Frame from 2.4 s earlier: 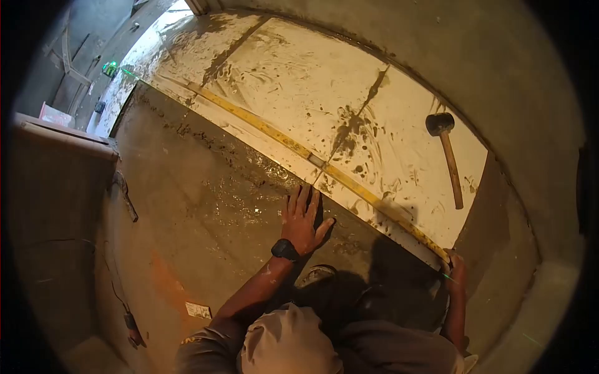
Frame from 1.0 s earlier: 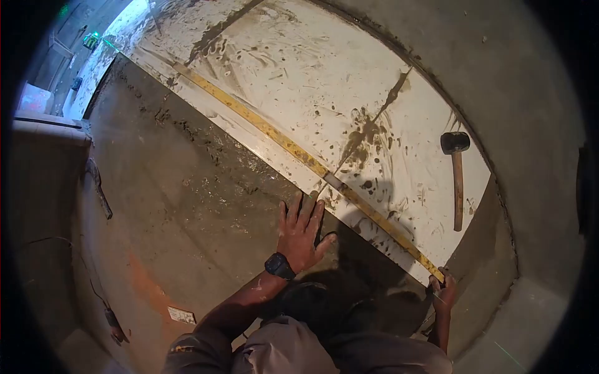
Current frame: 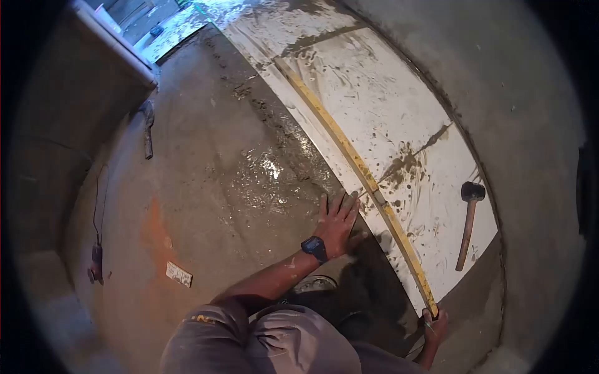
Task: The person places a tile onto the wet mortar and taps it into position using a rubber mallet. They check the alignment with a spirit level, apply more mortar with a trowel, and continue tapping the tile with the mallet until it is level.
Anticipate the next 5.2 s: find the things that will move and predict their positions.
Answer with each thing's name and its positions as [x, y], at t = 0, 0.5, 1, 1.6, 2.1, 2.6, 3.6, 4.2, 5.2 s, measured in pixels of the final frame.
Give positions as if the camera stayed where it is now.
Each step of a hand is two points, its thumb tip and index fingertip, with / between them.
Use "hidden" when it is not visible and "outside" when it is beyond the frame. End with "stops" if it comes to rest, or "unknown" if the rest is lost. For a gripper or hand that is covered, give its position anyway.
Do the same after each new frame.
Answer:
black rubber mallet with wooden handle: [470, 217] [470, 217] [470, 217] [470, 217] [470, 216] [446, 220] [450, 237] [445, 239] [438, 249]
left hand: [364, 236]/[358, 201] [362, 222]/[358, 195] [365, 226]/[360, 195] [367, 230]/[359, 193] [375, 233]/[359, 193] [374, 242]/[365, 199] unknown
right hand: [425, 311]/[436, 307] [425, 310]/[435, 305] [426, 310]/[435, 305] [444, 291]/[450, 287] [458, 238]/[471, 232] [443, 244]/[447, 238] [444, 256]/[448, 253] [438, 258]/[441, 257] [434, 275]/[445, 280]

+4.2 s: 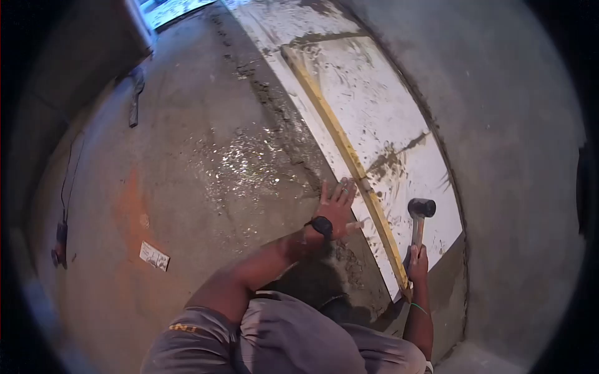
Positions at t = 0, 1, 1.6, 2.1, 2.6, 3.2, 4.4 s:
black rubber mallet with wooden handle: [418, 230] [395, 235] [396, 233] [395, 237] [399, 241] [395, 239] [400, 232]
right hand: [413, 246]/[414, 247] [413, 258]/[422, 264] [412, 257]/[418, 268] [412, 261]/[417, 272] [413, 264]/[416, 271] [412, 263]/[414, 275] [412, 263]/[418, 268]

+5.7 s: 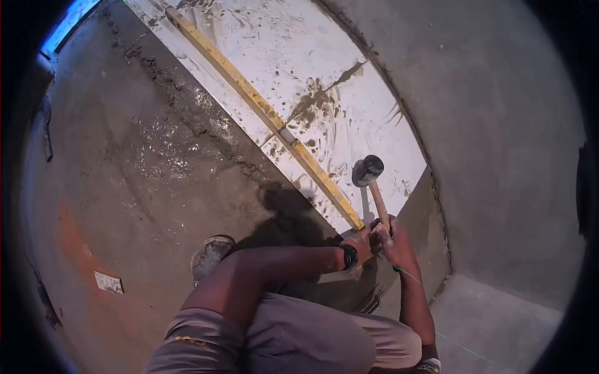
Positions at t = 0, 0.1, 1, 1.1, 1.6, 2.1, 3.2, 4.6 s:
black rubber mallet with wooden handle: [376, 193] [376, 193] [378, 198] [378, 193] [379, 138] [390, 138] [332, 92] [376, 142]
left hand: [361, 248]/[373, 239] [361, 255]/[370, 245] [344, 147]/[335, 101] [344, 149]/[333, 98] [345, 153]/[332, 98] [344, 152]/[331, 97] [335, 152]/[314, 100] unknown
right hand: [380, 225]/[380, 221] [379, 226]/[381, 221] [383, 223]/[384, 217] [381, 218]/[381, 215] [376, 164]/[378, 165] [382, 162]/[387, 159] [336, 120]/[340, 122] [375, 168]/[377, 162]

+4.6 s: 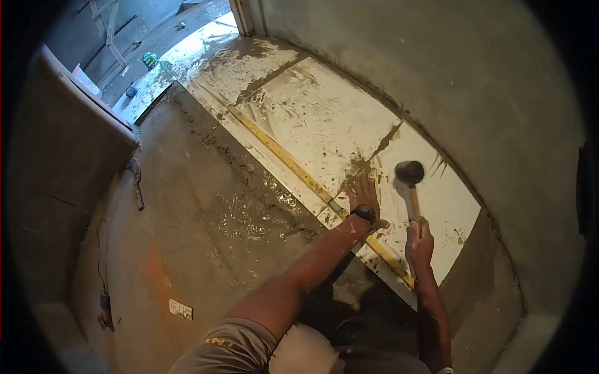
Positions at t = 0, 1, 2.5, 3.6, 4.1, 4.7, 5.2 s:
black rubber mallet with wooden handle: [414, 198] [408, 200] [427, 195] [439, 237] [439, 238] [444, 257] [479, 268]
right hand: [415, 222]/[419, 216] [409, 222]/[413, 220] [423, 217]/[426, 218] [436, 258]/[438, 265] [433, 257]/[436, 263] [440, 280]/[443, 286] [470, 291]/[469, 291]

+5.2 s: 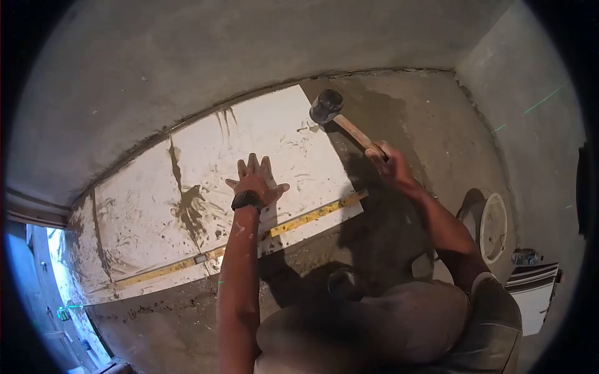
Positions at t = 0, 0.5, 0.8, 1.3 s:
black rubber mallet with wooden handle: [349, 127] [331, 129] [328, 117] [316, 123]
right hand: [368, 152]/[371, 149] [347, 149]/[351, 144] [345, 142]/[350, 137] [331, 142]/[340, 140]

